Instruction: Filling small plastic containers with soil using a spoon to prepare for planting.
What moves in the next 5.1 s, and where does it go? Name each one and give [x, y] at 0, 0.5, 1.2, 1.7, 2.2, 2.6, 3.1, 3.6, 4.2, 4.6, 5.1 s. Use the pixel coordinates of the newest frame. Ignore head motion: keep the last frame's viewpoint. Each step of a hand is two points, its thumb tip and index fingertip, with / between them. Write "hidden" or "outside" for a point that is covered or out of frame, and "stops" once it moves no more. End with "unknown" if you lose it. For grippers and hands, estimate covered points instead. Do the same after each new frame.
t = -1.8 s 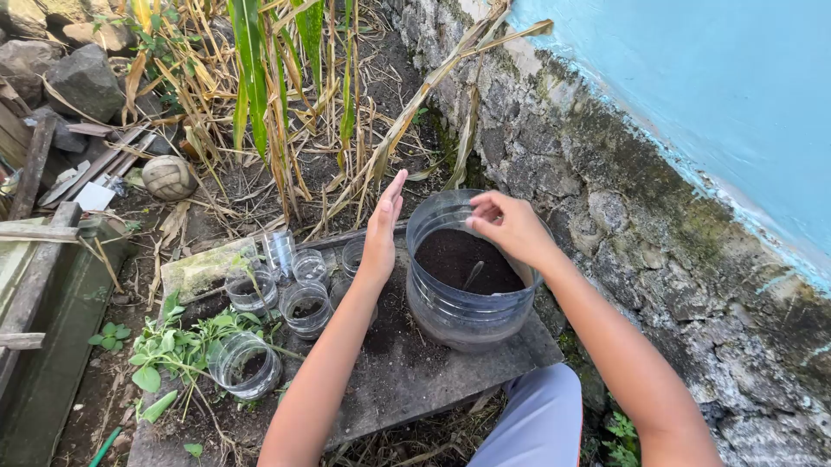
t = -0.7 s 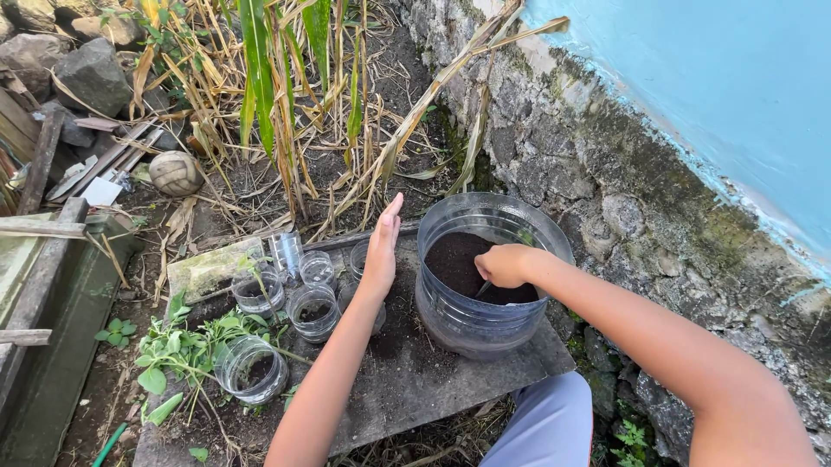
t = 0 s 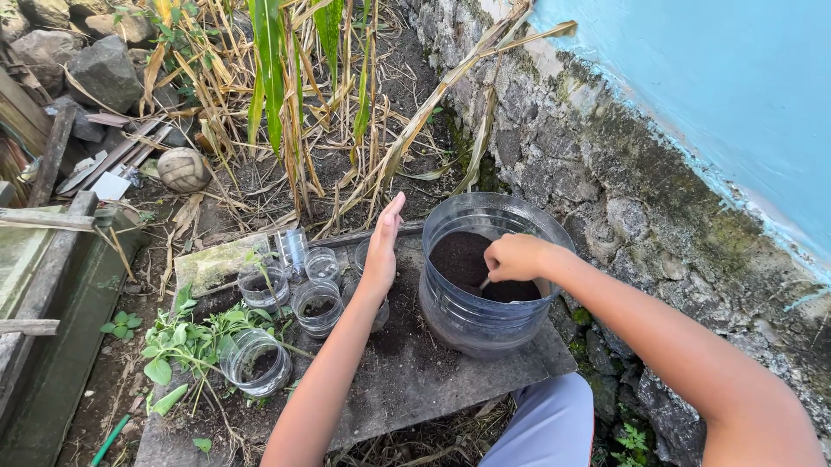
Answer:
metal spoon: [486, 282] [489, 244] [485, 253] [482, 264] [475, 265] [476, 253] [476, 253] [475, 252] [474, 253] [477, 250] [482, 242]
left hand: [384, 215]/[402, 193] [380, 216]/[398, 194] [376, 219]/[393, 198] [359, 235]/[374, 213] [356, 249]/[353, 226] [365, 252]/[361, 228] [383, 275]/[379, 258] [388, 278]/[354, 237] [393, 272]/[357, 233] [395, 265]/[362, 235] [398, 249]/[367, 203]
right hand: [494, 278]/[498, 273] [508, 232]/[513, 230] [493, 256]/[491, 249] [493, 262]/[496, 257] [486, 262]/[490, 258] [488, 254]/[497, 248] [488, 252]/[498, 248] [487, 252]/[496, 248] [487, 253]/[495, 249] [491, 250]/[497, 246] [499, 241]/[503, 239]

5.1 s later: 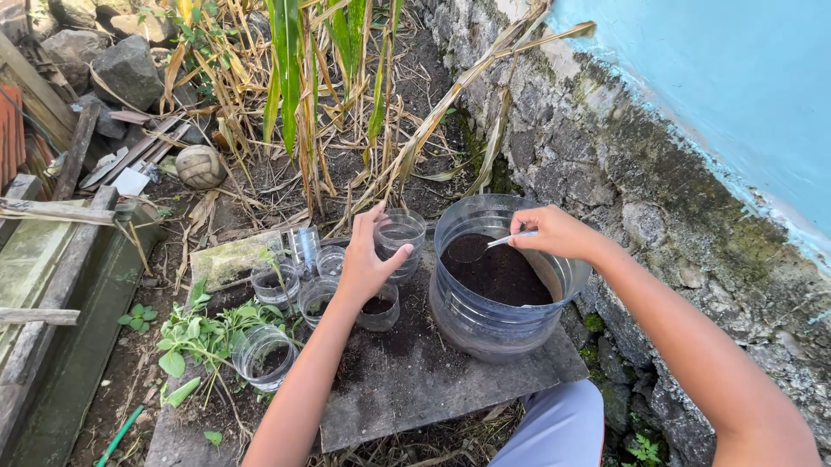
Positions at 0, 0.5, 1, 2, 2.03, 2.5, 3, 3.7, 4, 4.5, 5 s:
metal spoon: [495, 243] [503, 234] [508, 219] [442, 218] [441, 218] [435, 227] [435, 230] [433, 232] [432, 233] [433, 249] [425, 253]
small clear ribbed plastic container: [399, 243] [407, 244] [408, 245] [399, 259] [398, 259] [396, 261] [398, 261] [398, 263] [398, 263] [401, 269] [401, 273]
left hand: [410, 247]/[381, 201] [418, 251]/[396, 203] [420, 252]/[398, 204] [414, 265]/[389, 212] [414, 266]/[389, 213] [411, 269]/[388, 214] [414, 270]/[389, 216] [414, 271]/[390, 217] [413, 273]/[391, 218] [411, 282]/[400, 222] [411, 290]/[401, 226]
right hand: [512, 242]/[516, 241] [521, 233]/[526, 235] [528, 219]/[535, 221] [459, 215]/[469, 208] [458, 216]/[467, 208] [454, 226]/[460, 215] [451, 230]/[455, 219] [451, 234]/[455, 222] [451, 235]/[454, 223] [446, 253]/[451, 240] [438, 256]/[446, 245]

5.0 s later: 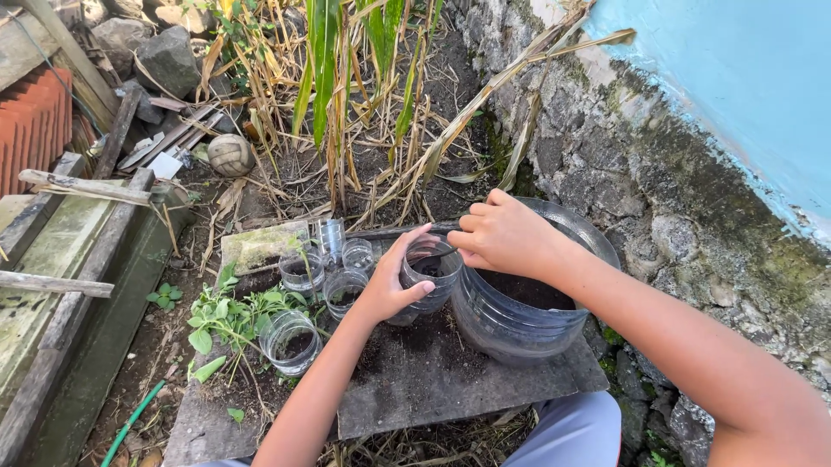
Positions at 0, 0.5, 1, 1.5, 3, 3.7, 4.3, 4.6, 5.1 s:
metal spoon: [448, 253] [449, 251] [437, 237] [435, 241] [431, 321] [434, 330] stops
small clear ribbed plastic container: [430, 270] [428, 266] [418, 262] [420, 263] [432, 337] [427, 349] stops
left hand: [435, 288]/[428, 224] [434, 279]/[421, 220] [426, 270]/[409, 216] [429, 274]/[412, 221] [434, 352]/[434, 297] [432, 370]/[436, 316] [421, 229]/[415, 189] [464, 229]/[462, 164] [362, 149]/[385, 119]
right hand: [463, 256]/[471, 245] [466, 253]/[472, 245] [462, 230]/[457, 226] [464, 234]/[455, 232] [445, 297]/[446, 294] [439, 281]/[432, 269] [453, 184]/[440, 177] [492, 156]/[439, 154] [437, 176]/[433, 160]

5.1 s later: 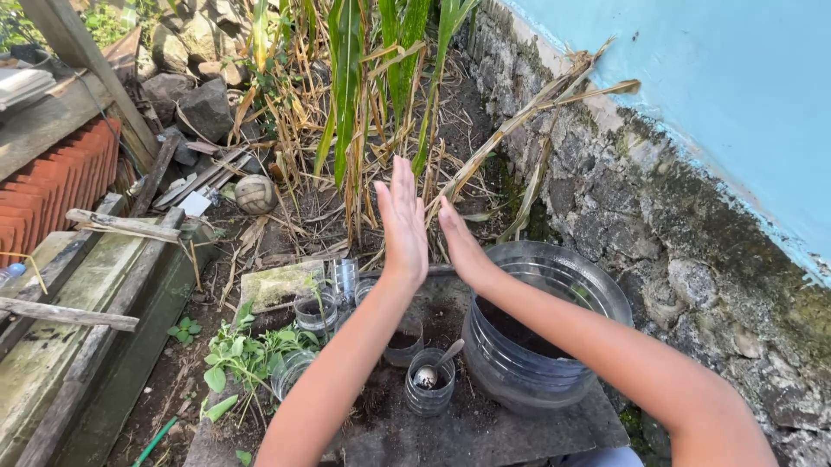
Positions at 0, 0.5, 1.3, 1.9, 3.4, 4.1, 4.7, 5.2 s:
metal spoon: [440, 362] [440, 362] [440, 362] [440, 362] hidden [449, 349] [443, 307] [474, 289]
small clear ribbed plastic container: [430, 383] [430, 383] [430, 383] [430, 383] [430, 383] [446, 383] [441, 341] [452, 336]
left hand: [375, 185]/[398, 156] [422, 215]/[422, 196] [425, 212]/[436, 193] [352, 189]/[410, 177] [434, 306]/[440, 296] [436, 406]/[450, 337] [438, 351]/[448, 301] [450, 345]/[460, 300]
right hand: [445, 209]/[443, 194] [540, 174]/[489, 146] [505, 181]/[476, 149] [469, 198]/[450, 183] [454, 327]/[450, 319] [446, 339]/[450, 323] [449, 290]/[468, 280] [491, 271]/[517, 270]

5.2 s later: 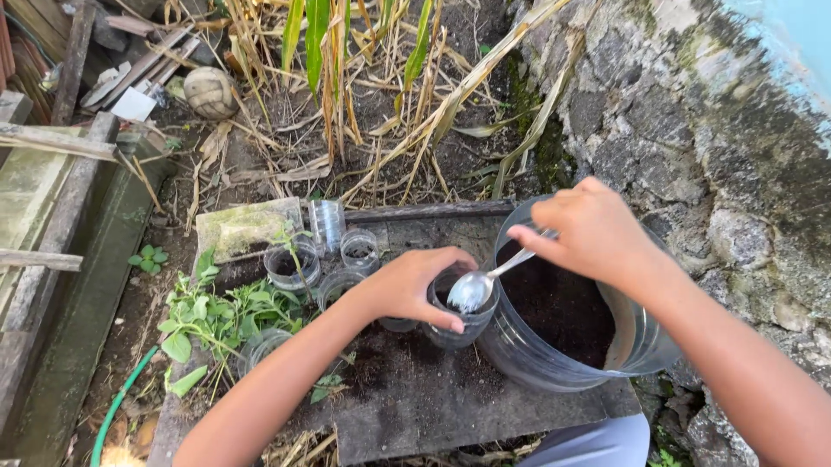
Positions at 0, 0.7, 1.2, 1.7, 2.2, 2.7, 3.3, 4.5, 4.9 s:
metal spoon: [496, 272] [573, 248] [542, 267] [538, 278] [539, 278] [538, 276] [535, 253] [552, 237] [545, 225]
small clear ribbed plastic container: [458, 307] [458, 284] [462, 262] [457, 259] [457, 264] [459, 268] [455, 270] [451, 271] [449, 267]
left hand: [459, 331]/[470, 267] [455, 308]/[472, 243] [465, 291]/[476, 205] [462, 291]/[473, 215] [462, 295]/[473, 220] [464, 304]/[473, 231] [460, 307]/[470, 234] [457, 313]/[467, 232] [456, 304]/[463, 230]
right hand: [515, 239]/[550, 236] [604, 208]/[643, 216] [545, 242]/[576, 243] [541, 259]/[566, 258] [537, 258]/[564, 253] [534, 259]/[558, 251] [540, 245]/[562, 239] [570, 225]/[593, 228] [562, 211]/[591, 213]

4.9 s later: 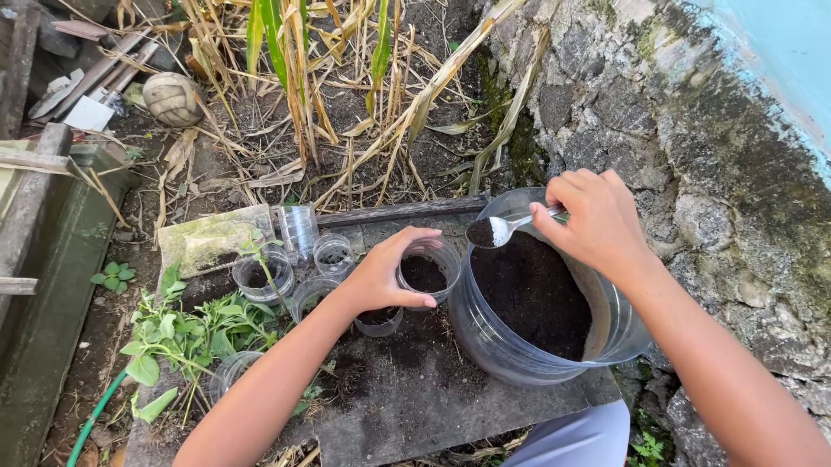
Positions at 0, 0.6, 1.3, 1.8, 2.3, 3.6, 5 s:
metal spoon: [515, 224] [475, 223] [459, 219] [510, 181] [544, 227] hidden [528, 250]
small clear ribbed plastic container: [426, 270] [424, 267] [422, 266] [423, 267] [423, 267] [425, 263] [417, 247]
left hand: [434, 307]/[437, 233] [433, 300]/[429, 228] [431, 297]/[429, 228] [432, 301]/[434, 229] [433, 301]/[435, 230] [434, 296]/[435, 228] [425, 276]/[422, 201]
right hand: [532, 210]/[561, 211] [489, 213]/[515, 208] [489, 221]/[505, 213] [535, 186]/[556, 178] [564, 226]/[587, 221] [561, 286]/[571, 278] [538, 246]/[556, 235]

